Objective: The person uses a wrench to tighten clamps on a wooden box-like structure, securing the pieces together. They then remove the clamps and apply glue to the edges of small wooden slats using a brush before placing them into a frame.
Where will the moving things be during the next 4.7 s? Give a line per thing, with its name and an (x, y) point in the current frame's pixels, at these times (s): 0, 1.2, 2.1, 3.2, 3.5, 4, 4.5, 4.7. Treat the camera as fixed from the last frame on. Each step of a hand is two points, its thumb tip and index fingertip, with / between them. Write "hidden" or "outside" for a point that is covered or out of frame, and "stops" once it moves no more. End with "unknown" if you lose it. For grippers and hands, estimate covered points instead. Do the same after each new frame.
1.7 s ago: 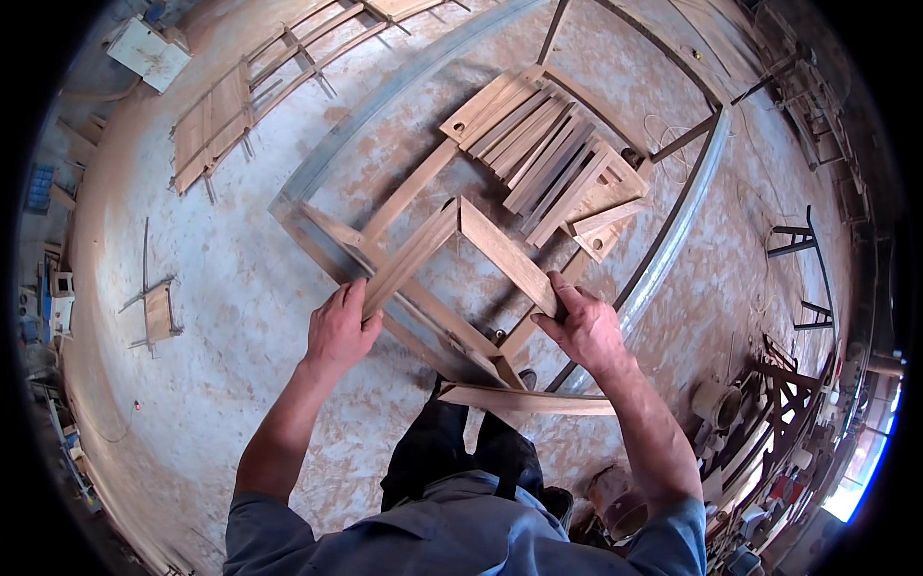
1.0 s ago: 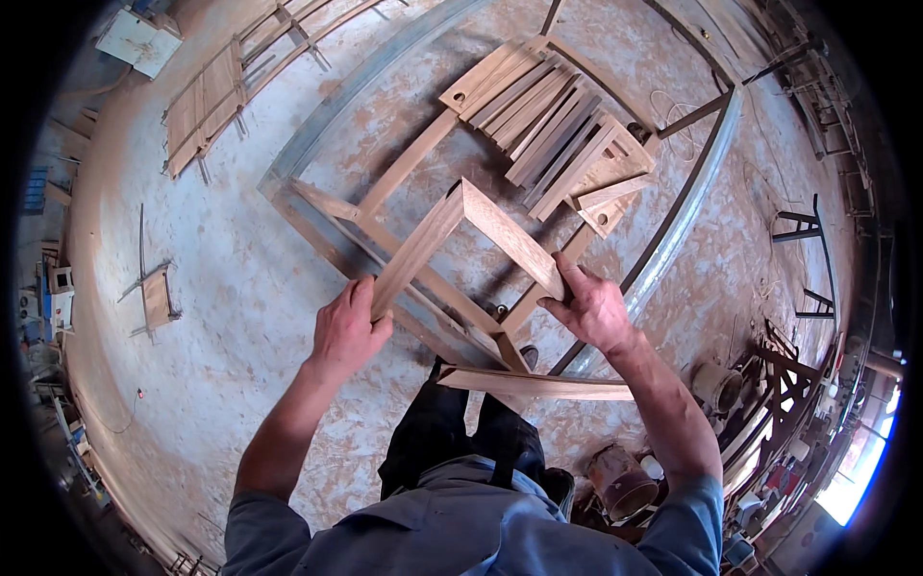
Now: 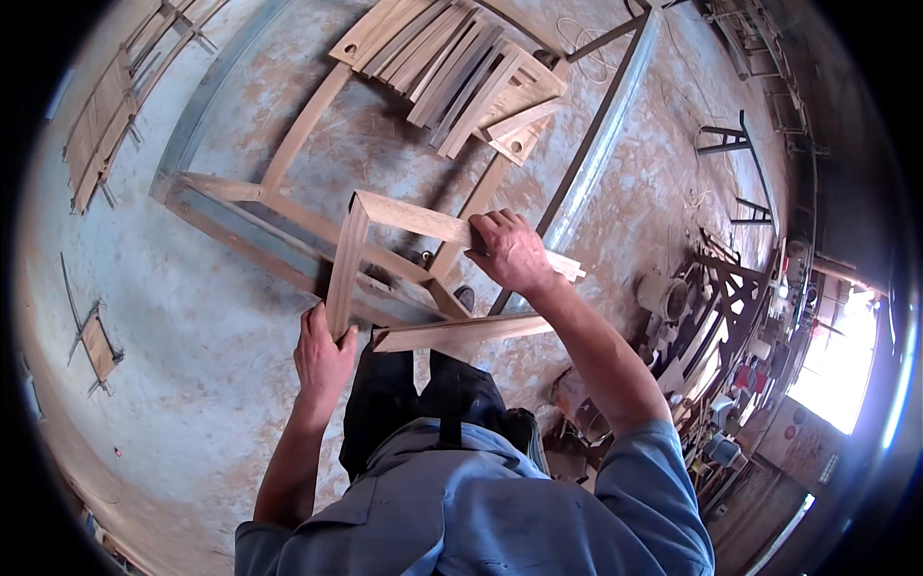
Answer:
L-shaped mitered wooden frame section: (363, 209) (424, 235) (424, 235) hidden hidden hidden hidden hidden
grooved wooden slat: (464, 333) (524, 325) (734, 398) (737, 384) stops
long-handled glue brush: hidden hidden hidden (711, 406) (718, 411) (711, 412) (734, 422) (737, 418)
left hand: (350, 328)/(321, 300) (470, 330)/(485, 306) (705, 410)/(715, 392) (733, 382)/(734, 373) (732, 387)/(732, 377) (733, 381)/(736, 372) (732, 385)/(728, 375) (731, 385)/(728, 375)
right hand: (472, 253)/(477, 223) (566, 432)/(579, 419) (684, 423)/(691, 416) (713, 413)/(708, 410) (719, 416)/(716, 412) (712, 420)/(709, 417) (734, 429)/(733, 426) (736, 423)/(735, 420)

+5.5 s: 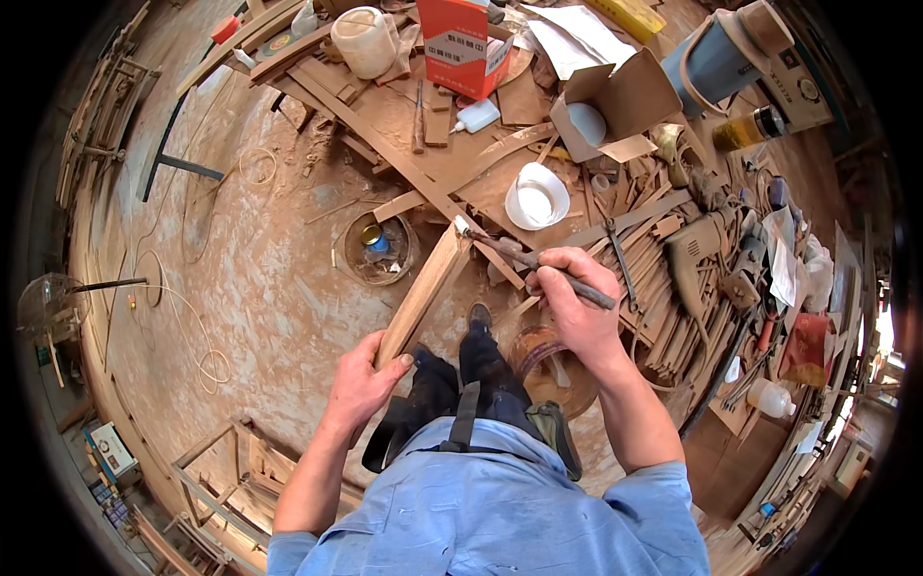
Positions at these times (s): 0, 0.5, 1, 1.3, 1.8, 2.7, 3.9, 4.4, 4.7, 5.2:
grooved wooden slat: (421, 300) (415, 299) (424, 313) (417, 339) (415, 337) (403, 350) (396, 356) (382, 328) (305, 366) (319, 534)
long-handled glue brush: (534, 262) (541, 275) (545, 278) (559, 282) (555, 289) (546, 275) (519, 308) (565, 193) (574, 203) hidden
left hand: (409, 359)/(396, 336) (405, 355)/(392, 336) (399, 374)/(386, 342) (400, 383)/(404, 361) (397, 380)/(403, 369) (377, 386)/(402, 375) (376, 383)/(392, 381) (376, 392)/(363, 365) (334, 424)/(319, 404) (325, 526)/(326, 520)
right hand: (541, 274)/(541, 266) (546, 293)/(550, 286) (561, 277)/(554, 274) (594, 285)/(581, 283) (571, 297)/(563, 294) (598, 256)/(576, 271) (540, 316)/(541, 310) (596, 187)/(585, 193) (581, 229)/(568, 231) (364, 521)/(324, 514)

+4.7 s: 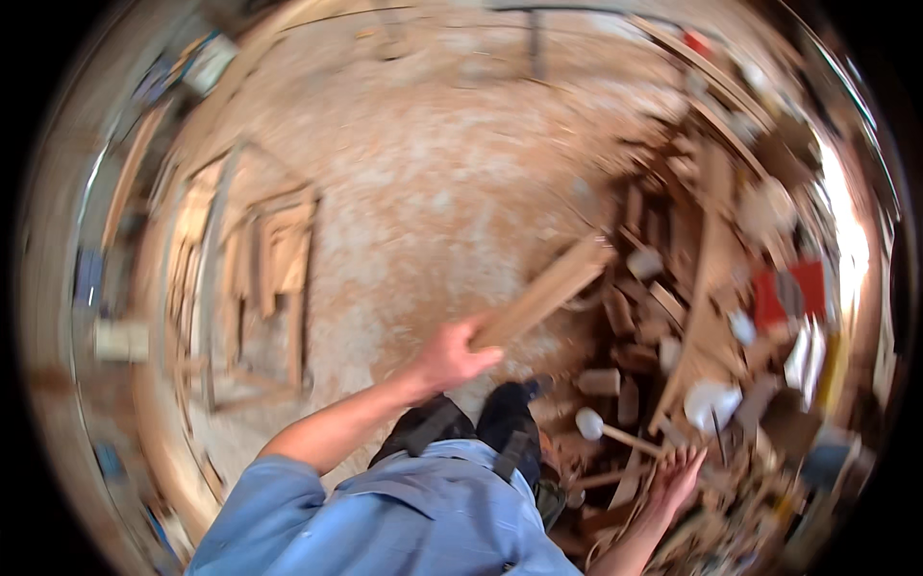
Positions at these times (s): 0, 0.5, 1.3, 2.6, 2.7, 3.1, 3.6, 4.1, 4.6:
grooved wooden slat: (541, 297) (284, 347) (214, 312) hidden hidden hidden hidden hidden hidden
left hand: (496, 352)/(497, 321) (313, 359)/(316, 356) (299, 507)/(306, 507) (326, 555)/(338, 556) (329, 561)/(342, 561) outside outside outside outside
right hand: (704, 447)/(692, 438) (346, 400)/(332, 356) (231, 315)/(232, 305) (222, 407)/(221, 401) (226, 432)/(228, 427) (241, 518)/(244, 515) (276, 541)/(275, 542) outside outside

